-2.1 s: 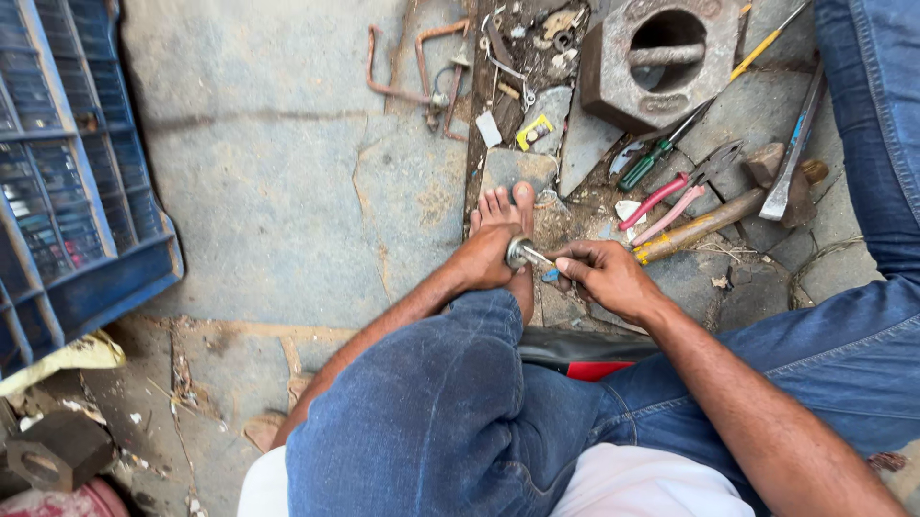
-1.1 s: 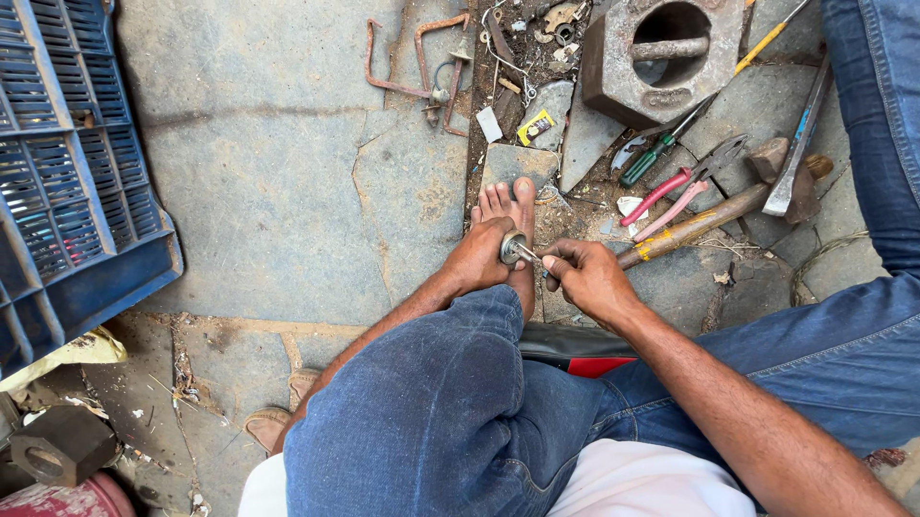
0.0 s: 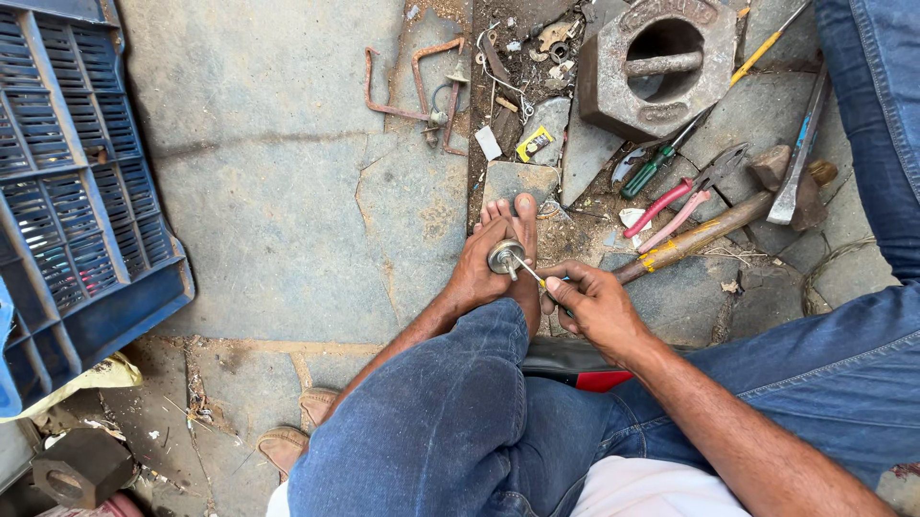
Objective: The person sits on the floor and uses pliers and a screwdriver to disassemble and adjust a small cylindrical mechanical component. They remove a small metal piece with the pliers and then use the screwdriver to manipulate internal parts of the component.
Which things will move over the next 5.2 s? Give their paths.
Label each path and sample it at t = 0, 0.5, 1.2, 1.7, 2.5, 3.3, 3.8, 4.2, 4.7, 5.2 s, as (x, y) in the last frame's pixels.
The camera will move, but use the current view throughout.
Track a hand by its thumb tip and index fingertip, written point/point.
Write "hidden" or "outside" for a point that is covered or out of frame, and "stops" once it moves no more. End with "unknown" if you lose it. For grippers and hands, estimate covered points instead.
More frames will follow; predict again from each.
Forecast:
round metal component with shaft: (505, 258) (507, 262) (513, 258) (509, 263) (509, 255) (499, 234) (506, 235) (508, 247) stops
left hand: (520, 264)/(513, 246) (521, 263)/(513, 249) (512, 268)/(516, 242) (509, 273)/(517, 241) (510, 259)/(511, 236) (529, 250)/(518, 222) (528, 275)/(506, 206) (531, 275)/(515, 215) (537, 282)/(526, 235) (534, 285)/(525, 231)

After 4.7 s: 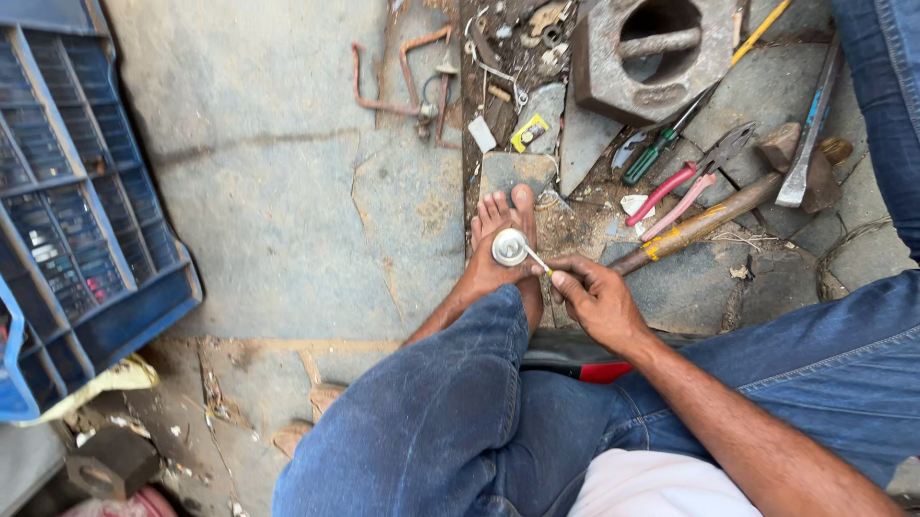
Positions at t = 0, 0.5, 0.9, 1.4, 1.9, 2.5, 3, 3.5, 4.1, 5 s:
round metal component with shaft: (509, 247) (507, 243) (507, 247) (507, 249) (516, 256) (512, 243) (515, 245) (519, 236) (527, 235) (526, 237)
left hand: (541, 274)/(527, 226) (537, 277)/(526, 223) (536, 275)/(525, 219) (542, 273)/(527, 217) (543, 287)/(535, 240) (542, 274)/(531, 223) (542, 271)/(510, 205) (547, 266)/(529, 226) (551, 260)/(523, 219) (552, 266)/(526, 217)
right hand: (555, 280)/(542, 269) (553, 276)/(541, 264) (554, 277)/(542, 267) (555, 275)/(543, 263) (554, 274)/(543, 263) (559, 275)/(545, 263) (561, 273)/(548, 262) (563, 267)/(552, 255) (562, 266)/(567, 274) (564, 265)/(567, 276)

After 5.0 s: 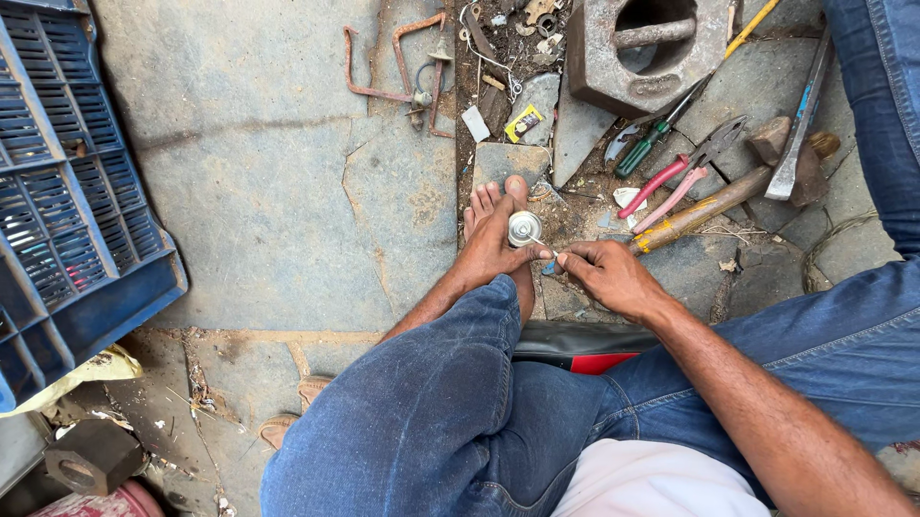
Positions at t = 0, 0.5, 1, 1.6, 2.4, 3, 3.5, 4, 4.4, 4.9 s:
small screwdriver with green and yellow handle: (553, 254) (553, 251) (555, 249) (556, 238) (555, 246) (559, 245) (556, 247) (556, 240) (553, 233) (548, 238)
left hand: (549, 257)/(523, 208) (552, 255)/(524, 197) (550, 252)/(524, 197) (549, 246)/(523, 196) (551, 260)/(511, 187) (542, 248)/(517, 189) (536, 247)/(515, 184) (542, 242)/(517, 189) (542, 250)/(512, 189) (539, 247)/(505, 194)
right hand: (561, 257)/(564, 267) (561, 259)/(562, 267) (562, 256)/(558, 273) (559, 251)/(553, 263) (562, 251)/(565, 257) (563, 249)/(569, 252) (562, 250)/(564, 250) (563, 242)/(566, 253) (561, 239)/(563, 244) (553, 243)/(556, 248)

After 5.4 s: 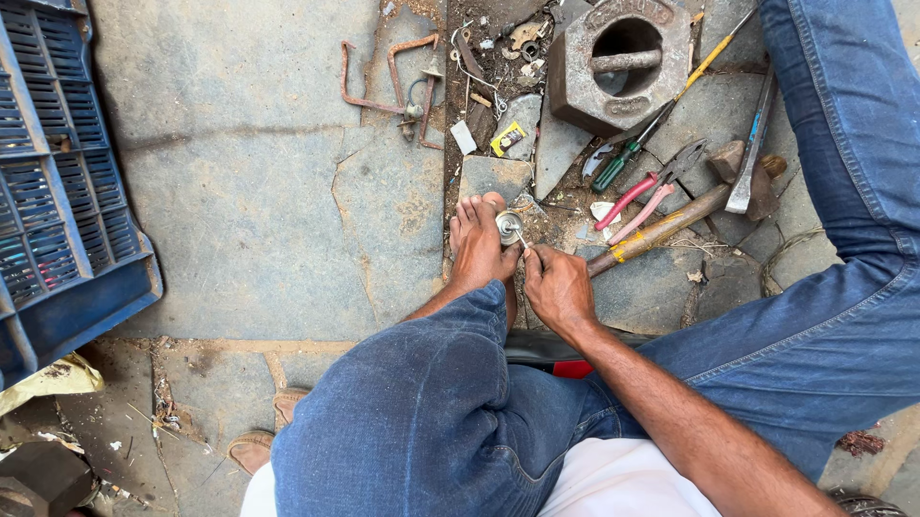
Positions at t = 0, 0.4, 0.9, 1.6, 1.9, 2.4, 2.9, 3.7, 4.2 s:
round metal component with shaft: (507, 227) (511, 230) (513, 233) (511, 229) (508, 222) (508, 193) (488, 171) (468, 165) (439, 132)
small screwdriver with green and yellow handle: (525, 246) (532, 237) (541, 242) (534, 249) (524, 251) (525, 224) (498, 196) (506, 182) (588, 168)
left hand: (516, 250)/(484, 203) (519, 255)/(486, 206) (522, 259)/(497, 201) (511, 251)/(490, 211) (510, 245)/(475, 197) (502, 212)/(500, 188) (471, 185)/(477, 176) (443, 150)/(450, 173) (422, 129)/(427, 142)
right hand: (529, 253)/(530, 259) (542, 243)/(543, 251) (543, 253)/(538, 242) (532, 254)/(546, 251) (519, 254)/(535, 254) (524, 234)/(539, 226) (500, 206)/(506, 207) (507, 189)/(496, 199) (584, 174)/(580, 181)

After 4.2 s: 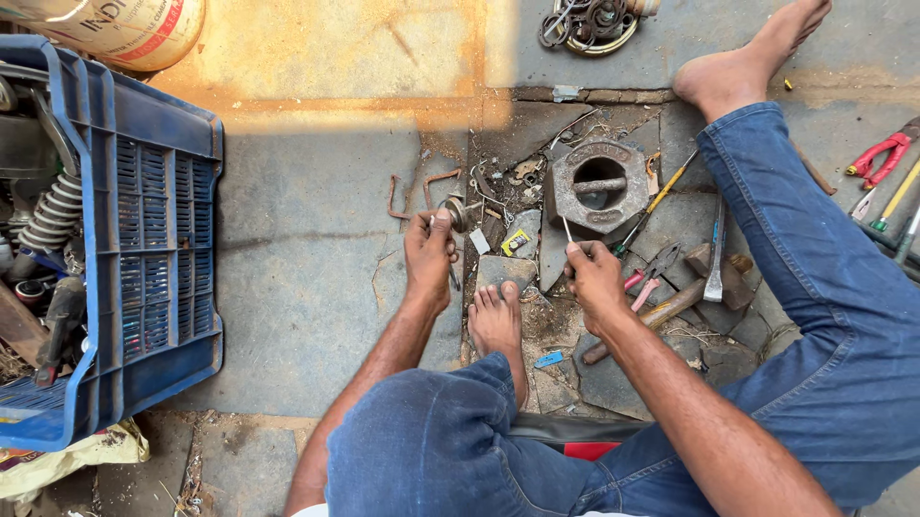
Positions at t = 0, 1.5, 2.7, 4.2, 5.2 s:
round metal component with shaft: (456, 214) (664, 308) (688, 316) (649, 271) (653, 298)
small screwdriver with green and yellow handle: (571, 241) (735, 379) (781, 394) (736, 356) (795, 402)
left hand: (443, 212)/(447, 221) (653, 256)/(667, 294) (667, 271)/(667, 306) (618, 220)/(646, 286) (633, 236)/(660, 278)
right hand: (567, 246)/(565, 252) (629, 357)/(706, 293) (683, 342)/(730, 316) (759, 394)/(762, 355) (759, 394)/(788, 377)

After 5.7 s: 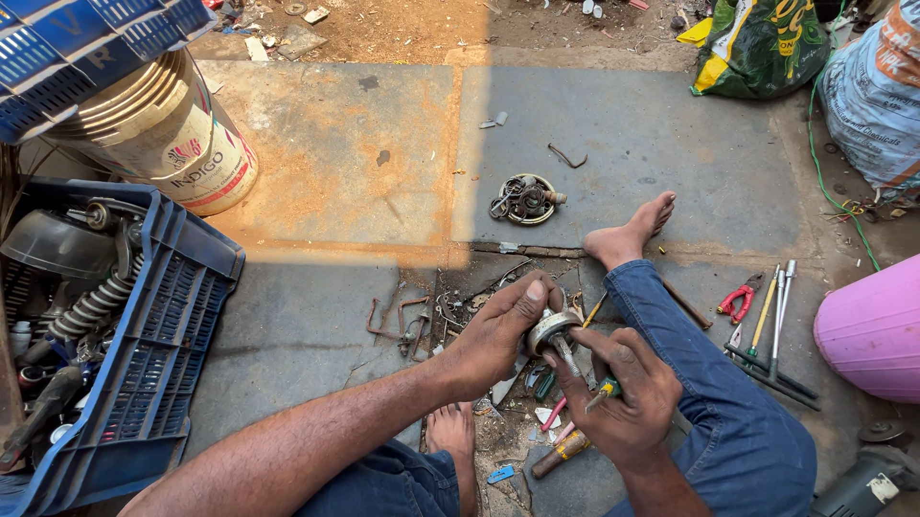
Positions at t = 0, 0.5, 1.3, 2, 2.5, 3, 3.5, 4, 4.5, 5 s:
round metal component with shaft: (553, 332) (560, 332) (553, 327) (525, 288) (528, 296) (527, 288) (507, 257) (498, 260) (498, 254) (476, 233)
small screwdriver with green and yellow handle: (607, 388) (604, 393) (608, 362) (586, 344) (562, 362) (536, 359) (523, 315) (541, 326) (521, 321) (490, 300)
left hand: (539, 284)/(558, 317) (545, 290)/(560, 314) (561, 331)/(574, 298) (510, 268)/(533, 260) (529, 296)/(548, 272) (509, 277)/(526, 255) (496, 250)/(493, 253) (464, 236)/(487, 250) (454, 238)/(487, 254) (441, 222)/(461, 240)
right hand: (550, 357)/(577, 328) (551, 349)/(582, 326) (552, 344)/(567, 326) (589, 363)/(595, 333) (574, 387)/(564, 344) (541, 379)/(518, 360) (523, 332)/(505, 317) (539, 341)/(537, 298) (523, 335)/(517, 312) (491, 312)/(497, 288)

